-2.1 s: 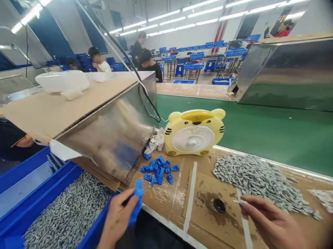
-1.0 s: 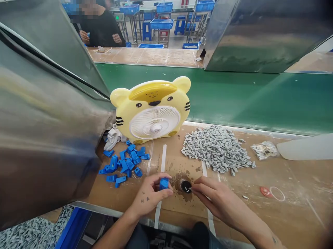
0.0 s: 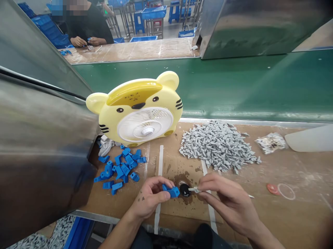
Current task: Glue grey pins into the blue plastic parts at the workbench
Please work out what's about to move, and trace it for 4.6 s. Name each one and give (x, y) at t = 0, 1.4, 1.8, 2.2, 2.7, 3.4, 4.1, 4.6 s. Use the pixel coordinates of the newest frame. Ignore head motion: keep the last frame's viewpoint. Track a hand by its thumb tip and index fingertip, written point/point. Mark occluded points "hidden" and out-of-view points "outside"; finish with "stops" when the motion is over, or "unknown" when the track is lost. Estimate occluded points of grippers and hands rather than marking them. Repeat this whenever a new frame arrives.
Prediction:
blue plastic part: (172, 192) (196, 112) (239, 120) stops
blue plastic part: hidden hidden (133, 161) (151, 184) (165, 188) (162, 187) (164, 192) (171, 188)
blue plastic part: hidden hidden hidden (149, 192) (157, 203) hidden hidden hidden
grey pin: (194, 190) (199, 109) hidden hidden hidden hidden hidden hidden
grey pin: hidden hidden hidden (181, 155) (190, 190) (184, 189) (174, 195) (176, 190)
left hand: (172, 194)/(171, 187) (141, 162)/(143, 160) (141, 159)/(143, 155) (158, 179)/(164, 172) (169, 182)/(168, 184) (172, 190)/(175, 185) (173, 190)/(174, 194) (181, 186)/(180, 194)
right hand: (202, 191)/(199, 192) (202, 108)/(200, 110) (182, 148)/(182, 152) (185, 155)/(183, 154) (198, 192)/(193, 192) (196, 191)/(198, 197) (189, 194)/(190, 200) (186, 190)/(183, 193)

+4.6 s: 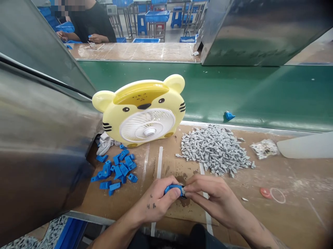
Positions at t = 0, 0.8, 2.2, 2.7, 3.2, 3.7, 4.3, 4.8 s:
blue plastic part: (175, 190) (301, 128) stops
blue plastic part: hidden (150, 180) (154, 197) (160, 201) (160, 206) (162, 220) (180, 210) hidden
grey pin: (184, 191) (309, 124) stops
grey pin: hidden hidden (181, 201) (171, 210) (166, 202) (166, 214) (185, 203) hidden
left hand: (181, 188)/(179, 195) (157, 177)/(158, 176) (167, 190)/(167, 187) (169, 175)/(169, 188) (177, 175)/(174, 188) (179, 173)/(173, 206) (171, 173)/(176, 202) (142, 180)/(145, 178)
right hand: (186, 192)/(183, 195) (183, 148)/(182, 147) (192, 196)/(191, 200) (187, 204)/(181, 207) (181, 205)/(176, 211) (181, 190)/(177, 193) (185, 180)/(183, 184) (194, 137)/(191, 142)

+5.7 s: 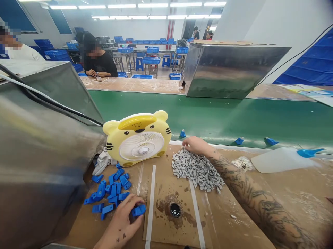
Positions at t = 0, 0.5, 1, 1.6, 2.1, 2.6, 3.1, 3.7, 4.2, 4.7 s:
blue plastic part: (138, 211) (142, 202) (134, 198) (145, 202) (148, 203) (151, 202) (155, 205) (152, 182) (174, 139) (176, 143)
blue plastic part: hidden hidden hidden hidden hidden hidden hidden hidden (128, 196) (145, 198)
grey pin: hidden hidden (171, 190) (166, 207) (169, 206) (174, 202) (162, 204) (166, 184) (174, 157) (179, 139)
left hand: (139, 214)/(144, 208) (148, 198)/(152, 190) (157, 202)/(158, 201) (161, 208)/(163, 206) (161, 211)/(160, 208) (159, 212)/(157, 208) (162, 208)/(161, 220) (157, 195)/(159, 192) (123, 205)/(134, 201) (152, 200)/(151, 190)
right hand: (182, 148)/(184, 147) (179, 149)/(182, 148) (182, 189)/(178, 187) (180, 211)/(176, 213) (183, 210)/(179, 212) (187, 208)/(184, 209) (176, 213)/(172, 213) (176, 184)/(174, 186) (178, 139)/(177, 140) unknown

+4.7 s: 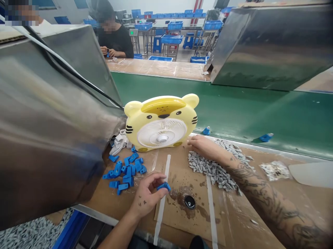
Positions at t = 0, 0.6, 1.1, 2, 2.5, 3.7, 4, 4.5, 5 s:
blue plastic part: (164, 187) (165, 196) (172, 204) (185, 203) (202, 131) (220, 138) stops
blue plastic part: hidden hidden hidden hidden hidden (164, 193) (165, 194) (172, 200) (178, 217)
grey pin: hidden (196, 202) (197, 204) (191, 202) (205, 127) (223, 134) stops
grey pin: hidden hidden hidden hidden hidden (194, 202) (194, 204) (200, 201) (188, 212)
left hand: (168, 189)/(167, 179) (168, 198)/(168, 194) (175, 209)/(178, 194) (188, 207)/(190, 205) (118, 191)/(116, 182) (167, 201)/(169, 186) (175, 203)/(174, 185) (177, 210)/(176, 202) (177, 214)/(182, 222)

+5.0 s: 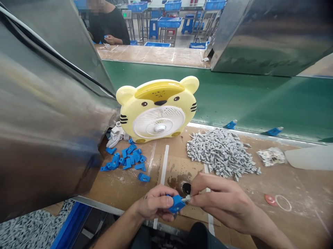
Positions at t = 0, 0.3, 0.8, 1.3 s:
blue plastic part: (176, 204) (180, 209) (205, 131) (208, 119)
blue plastic part: (144, 178) (144, 178) (144, 178) (151, 182)
grey pin: (186, 199) (189, 203) (213, 129) (208, 115)
left hand: (175, 201)/(180, 208) (181, 197)/(181, 219) (155, 177)/(157, 169) (152, 185)/(155, 179)
right hand: (199, 201)/(188, 207) (199, 207)/(190, 212) (210, 130)/(207, 132) (199, 133)/(198, 133)

